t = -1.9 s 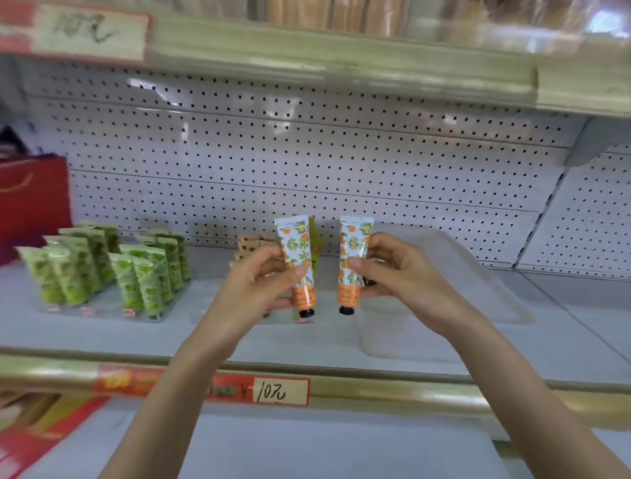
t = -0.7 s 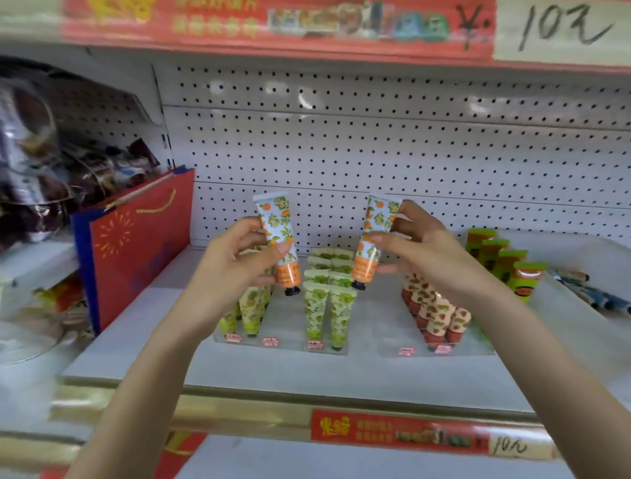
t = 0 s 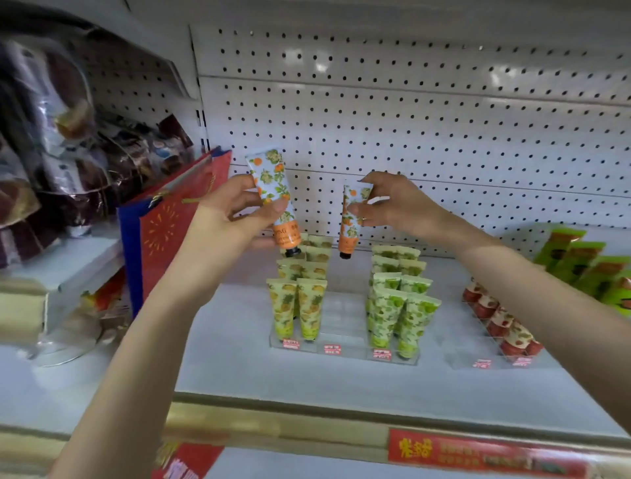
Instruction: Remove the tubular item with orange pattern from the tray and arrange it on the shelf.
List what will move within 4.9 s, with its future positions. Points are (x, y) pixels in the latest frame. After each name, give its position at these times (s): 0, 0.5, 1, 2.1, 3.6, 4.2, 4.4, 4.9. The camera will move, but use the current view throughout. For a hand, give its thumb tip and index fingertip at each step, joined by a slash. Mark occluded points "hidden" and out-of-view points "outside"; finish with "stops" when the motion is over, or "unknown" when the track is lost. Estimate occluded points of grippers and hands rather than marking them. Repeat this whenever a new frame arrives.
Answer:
orange-patterned hand cream tube: (352, 219) (340, 243) (338, 264) stops
orange-patterned hand cream tube: (276, 201) (258, 194) (268, 199) (336, 202) (360, 255) (357, 269) (357, 268) (351, 271)
left hand: (283, 197)/(276, 181) (273, 197)/(271, 185) (277, 202)/(278, 189) (340, 209)/(342, 191) (312, 222)/(298, 200) (311, 237)/(298, 210) (309, 239)/(297, 212) (337, 241)/(318, 200)
right hand: (349, 208)/(352, 201) (335, 234)/(339, 223) (333, 251)/(337, 243) (351, 140)/(336, 168) (354, 246)/(355, 232) (353, 259)/(355, 244) (352, 252)/(354, 243) (403, 228)/(410, 206)

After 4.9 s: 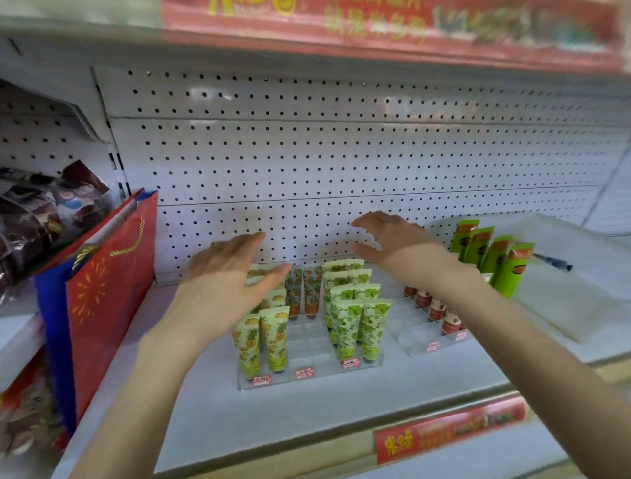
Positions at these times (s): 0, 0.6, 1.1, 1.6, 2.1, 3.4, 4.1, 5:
orange-patterned hand cream tube: hidden hidden hidden hidden hidden (535, 243) (574, 222) (558, 223)
orange-patterned hand cream tube: hidden hidden (589, 246) (589, 246) hidden hidden hidden (509, 249)
left hand: (296, 265)/(266, 229) (480, 297)/(423, 235) outside/(561, 258) outside/(582, 226) outside/(589, 203) (560, 225)/(537, 208) (580, 213)/(582, 207) (559, 214)/(560, 209)
right hand: (349, 242)/(350, 221) (548, 309)/(549, 266) outside outside (603, 232)/(587, 211) (538, 245)/(528, 240) (582, 228)/(559, 225) (518, 249)/(511, 241)

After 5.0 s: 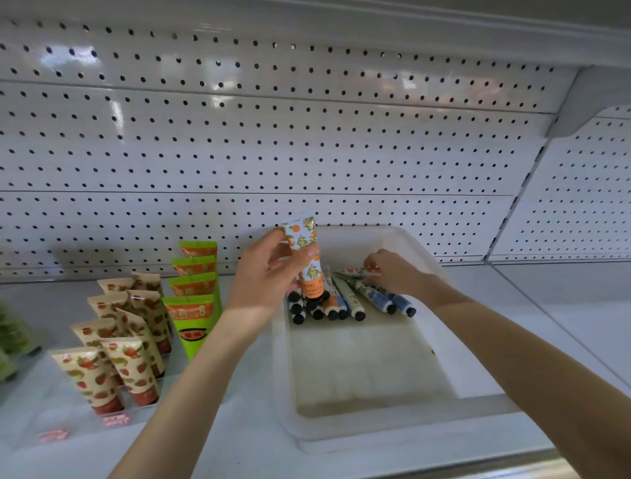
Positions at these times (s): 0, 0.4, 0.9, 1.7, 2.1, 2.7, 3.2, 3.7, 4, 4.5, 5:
orange-patterned hand cream tube: (307, 260) (307, 260) (291, 249) (251, 301) (101, 441) outside outside outside outside outside outside
orange-patterned hand cream tube: (357, 274) (355, 278) (355, 243) (340, 303) outside hidden hidden hidden outside outside outside
left hand: (313, 245)/(313, 238) (313, 245)/(314, 237) (295, 233)/(295, 226) (256, 277)/(262, 260) (111, 409)/(119, 394) outside outside outside outside outside outside
right hand: (363, 276)/(365, 263) (364, 278)/(365, 272) (360, 246)/(349, 242) (341, 284)/(333, 260) (280, 364)/(253, 380) outside outside outside outside outside outside

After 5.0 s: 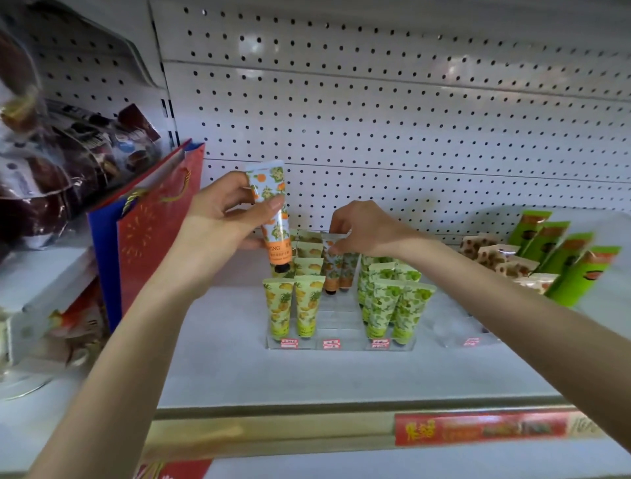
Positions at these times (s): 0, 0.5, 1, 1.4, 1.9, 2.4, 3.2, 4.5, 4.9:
orange-patterned hand cream tube: (273, 216) (272, 219) (283, 220) (313, 225) (349, 227) (360, 227) (351, 266) (351, 279) hidden
orange-patterned hand cream tube: (334, 264) (330, 274) stops
left hand: (278, 197)/(277, 187) (277, 200)/(275, 189) (291, 199)/(282, 187) (324, 208)/(319, 194) (358, 216)/(345, 204) (344, 224)/(326, 201) (323, 253)/(299, 218) (341, 252)/(330, 203) (448, 282)/(412, 212)
right hand: (327, 247)/(330, 235) (323, 257)/(324, 245) (323, 255)/(324, 242) (343, 175)/(338, 188) (349, 199)/(346, 186) (358, 207)/(353, 198) (345, 256)/(341, 246) (409, 252)/(413, 210) (512, 298)/(524, 244)

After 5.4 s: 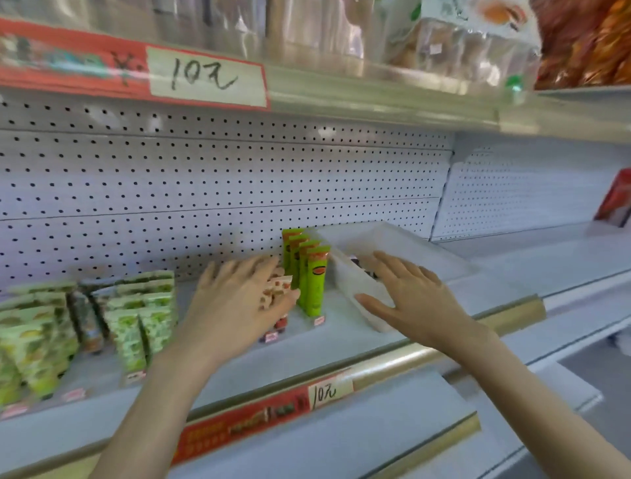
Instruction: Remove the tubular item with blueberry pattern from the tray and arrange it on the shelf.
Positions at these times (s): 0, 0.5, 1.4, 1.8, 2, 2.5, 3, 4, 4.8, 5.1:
blueberry-patterned hand cream tube: hidden (394, 271) (394, 271) (394, 271) (399, 274) (379, 246) (367, 224) (362, 234) stops
blueberry-patterned hand cream tube: hidden (378, 268) (378, 268) (378, 268) (378, 268) (378, 268) (378, 268) (378, 268) (381, 231) (382, 231)
left hand: (297, 295)/(282, 249) (371, 267)/(349, 235) (417, 247)/(400, 228) (405, 248)/(391, 232) (399, 241)/(387, 228) (380, 236)/(374, 226) (377, 220)/(370, 222) (371, 222)/(369, 221) (374, 221)/(375, 220) (374, 224)/(376, 222)
right hand: (353, 293)/(358, 254) (400, 276)/(397, 248) (412, 244)/(400, 233) (403, 261)/(394, 258) (409, 269)/(388, 262) (381, 250)/(384, 248) (374, 238)/(377, 228) (378, 269)/(379, 266) (379, 230)/(374, 231) (380, 226)/(376, 229)

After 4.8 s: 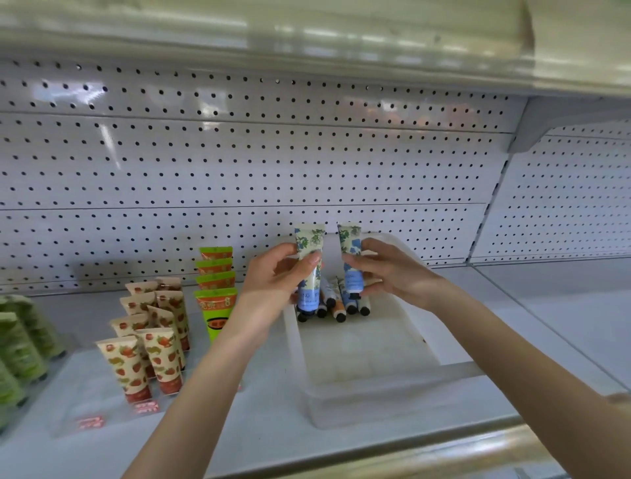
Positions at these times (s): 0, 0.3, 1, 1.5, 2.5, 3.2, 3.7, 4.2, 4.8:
blueberry-patterned hand cream tube: (310, 270) (299, 279) (232, 301) (132, 373) outside outside outside outside outside
blueberry-patterned hand cream tube: (352, 260) (339, 267) (312, 283) (228, 333) outside outside outside outside (54, 317)
left hand: (318, 252)/(321, 250) (311, 259)/(313, 256) (246, 263)/(250, 262) (151, 325)/(154, 307) outside outside outside outside outside
right hand: (343, 259)/(342, 258) (332, 259)/(330, 260) (304, 255)/(303, 251) (215, 295)/(231, 287) outside outside outside outside (70, 302)/(74, 289)

